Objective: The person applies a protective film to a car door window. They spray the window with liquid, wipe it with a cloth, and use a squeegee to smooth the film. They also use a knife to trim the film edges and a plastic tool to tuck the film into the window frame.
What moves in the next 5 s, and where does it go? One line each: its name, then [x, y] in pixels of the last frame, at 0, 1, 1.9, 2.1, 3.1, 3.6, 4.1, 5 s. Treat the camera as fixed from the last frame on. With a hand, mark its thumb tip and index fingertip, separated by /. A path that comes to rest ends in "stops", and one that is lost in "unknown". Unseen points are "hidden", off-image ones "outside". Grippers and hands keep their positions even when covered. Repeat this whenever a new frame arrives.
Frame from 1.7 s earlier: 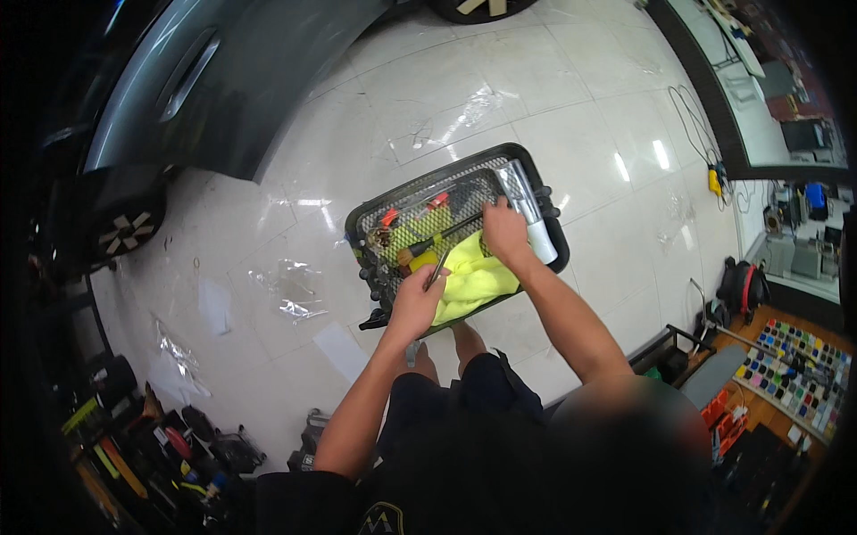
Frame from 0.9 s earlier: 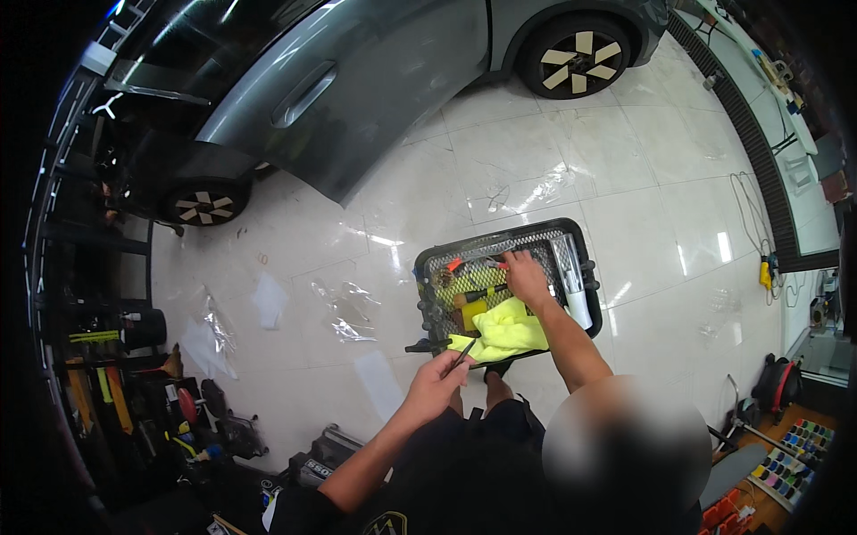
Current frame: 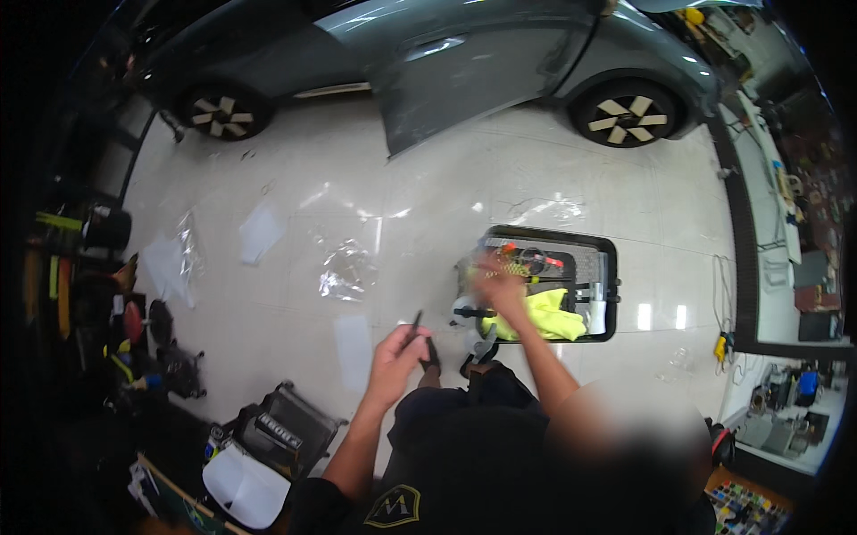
slim metal utility knife: [411, 332] [482, 330] [437, 388] [437, 427] [421, 428] [417, 424] [417, 436] [400, 439]
red blade case: [550, 261] [549, 261] [455, 414] [468, 447] [447, 447] [443, 438] [436, 443] [432, 464]
snap-off blade strip: hidden hidden hidden hidden [476, 433] [468, 429] [461, 426] [506, 384]
left hand: [420, 340]/[427, 333] [497, 327]/[496, 347] [446, 391]/[456, 407] [459, 441]/[460, 439] [439, 441]/[436, 443] [435, 434]/[431, 436] [433, 446]/[425, 441] [416, 460]/[431, 453]
right hand: [488, 282]/[486, 271] [551, 268]/[561, 265] [467, 415]/[471, 406] [465, 454]/[474, 443] [473, 437]/[481, 436] [473, 425]/[473, 425] [473, 423]/[471, 422] [535, 369]/[531, 376]

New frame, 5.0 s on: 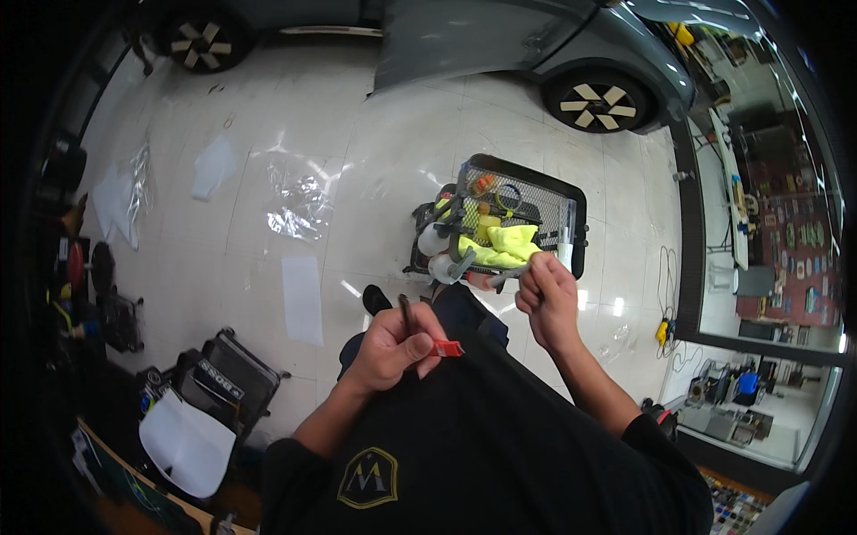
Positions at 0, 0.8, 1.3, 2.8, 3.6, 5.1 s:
slim metal utility knife: [407, 316] [442, 265] [437, 223] [442, 202] [503, 215] [496, 196]
red blade case: [446, 348] [474, 284] [466, 241] [547, 220] [548, 210] [548, 210]
snap-off blade strip: [510, 274] [507, 212] [516, 203] [516, 203] hidden [577, 154]
left hand: [431, 338]/[439, 340] [467, 275]/[457, 287] [457, 231]/[459, 241] [459, 210]/[456, 215] [516, 222]/[512, 226] [494, 172]/[509, 195]
right hand: [539, 260]/[534, 268] [519, 215]/[516, 216] [538, 224]/[539, 216] [556, 227]/[553, 228] [525, 252]/[529, 253] [575, 180]/[577, 173]

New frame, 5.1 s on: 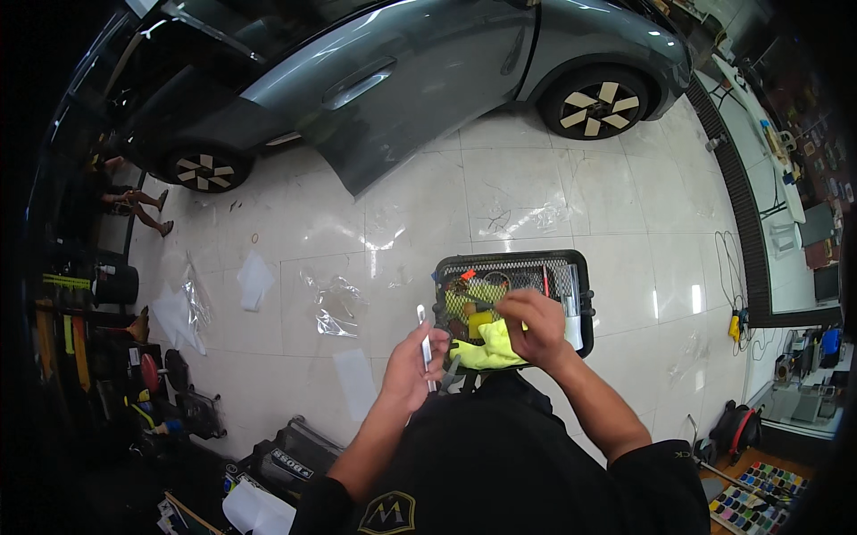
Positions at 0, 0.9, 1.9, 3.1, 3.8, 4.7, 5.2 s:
slim metal utility knife: [426, 346] [385, 375] [356, 375] [344, 364] [348, 364] [394, 369] [406, 363]
snap-off blade strip: [479, 301] [392, 382] [387, 384] [408, 401] [412, 402] hidden hidden
left hand: [418, 322]/[442, 338] [394, 360]/[397, 369] [392, 374]/[388, 377] [324, 355]/[336, 321] [352, 359]/[353, 324] [403, 367]/[406, 347] [420, 363]/[428, 349]
right hand: [508, 308]/[500, 306] [439, 391]/[416, 382] [427, 406]/[421, 391] [440, 413]/[440, 416] [441, 411]/[441, 413] [455, 388]/[441, 393] [462, 383]/[459, 368]

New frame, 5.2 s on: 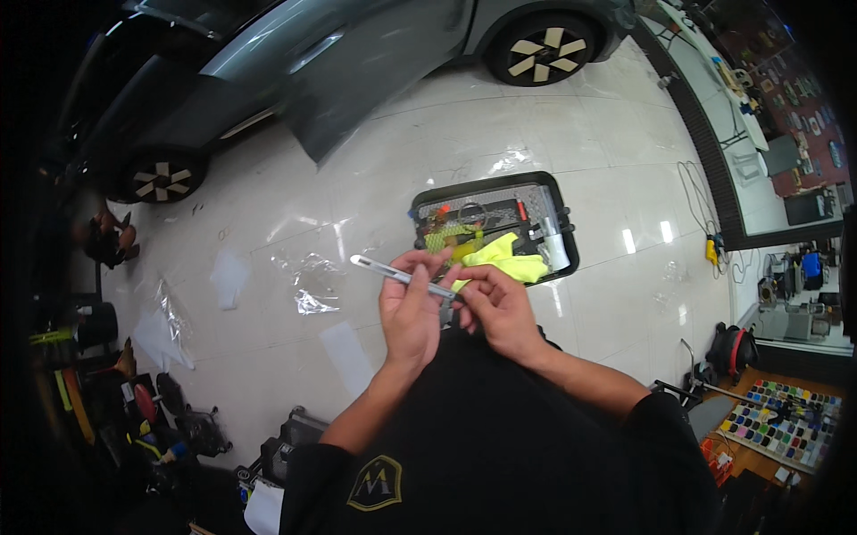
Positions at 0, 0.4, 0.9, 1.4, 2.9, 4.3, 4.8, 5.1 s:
slim metal utility knife: [404, 277] [413, 263] [423, 251] [348, 252] [212, 236] [152, 9] [145, 3] hidden
left hand: [421, 270]/[425, 255] [434, 258]/[439, 247] [442, 252]/[445, 240] [350, 245]/[356, 236] [212, 229]/[223, 225] unknown
right hand: [466, 289]/[460, 277] [459, 278]/[465, 262] [452, 259]/[462, 252] [531, 248]/[530, 242] [242, 227]/[243, 228] [153, 14]/[157, 13] unknown

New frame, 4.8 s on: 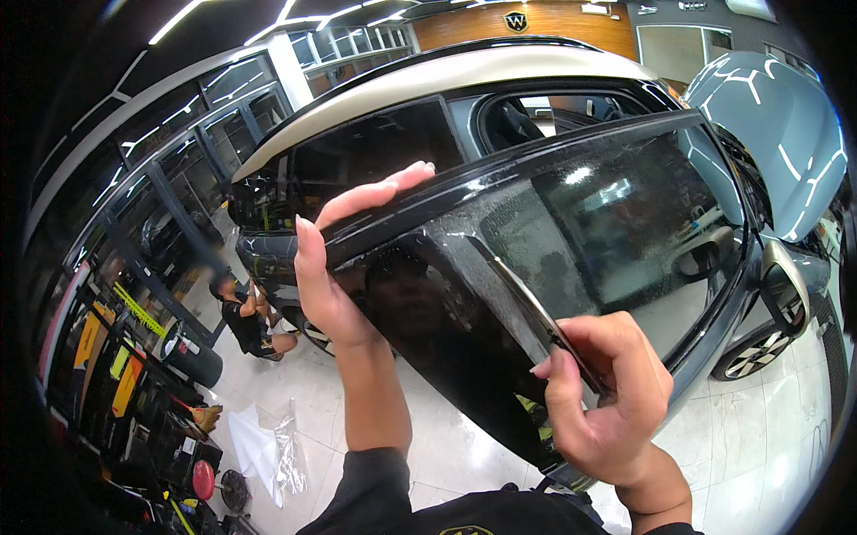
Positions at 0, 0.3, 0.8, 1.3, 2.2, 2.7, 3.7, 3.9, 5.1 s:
slim metal utility knife: [533, 310] [503, 308] [544, 282] [495, 279] [488, 283] [490, 283] [493, 289] [493, 292] [509, 312]
left hand: [286, 226]/[385, 181] [294, 234]/[385, 186] [300, 233]/[390, 186] [306, 231]/[394, 183] stops
right hand: [558, 353]/[568, 325] [547, 352]/[548, 323] [555, 328]/[558, 308] [525, 310]/[526, 296] [522, 307]/[518, 297] [520, 308]/[516, 296] [522, 315]/[518, 298] [524, 318]/[520, 303] [541, 338]/[538, 326]

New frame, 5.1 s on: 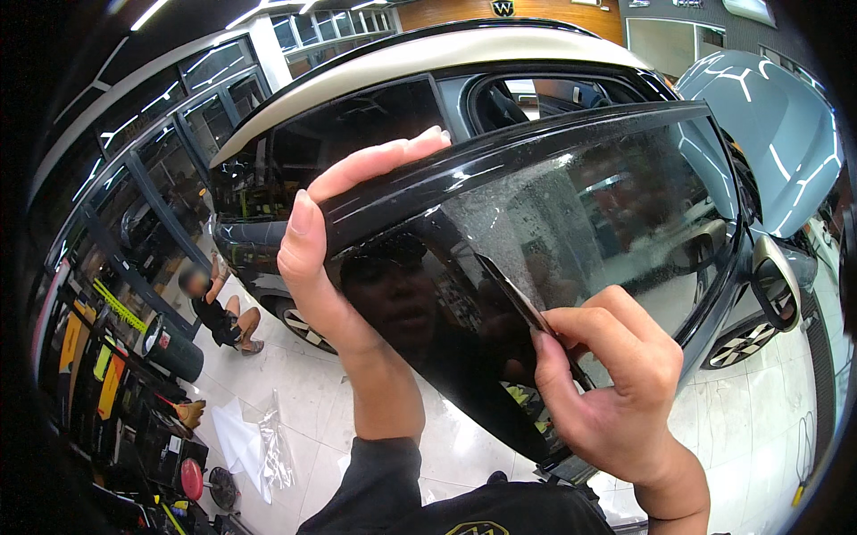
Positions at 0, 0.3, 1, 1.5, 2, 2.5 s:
slim metal utility knife: [525, 308] [530, 315] [536, 327] [539, 335] [544, 331] [526, 311]
left hand: [284, 209]/[387, 143] [279, 210]/[385, 141] [270, 208]/[380, 134] [273, 204]/[367, 124] [253, 187]/[337, 100] [201, 218]/[251, 95]

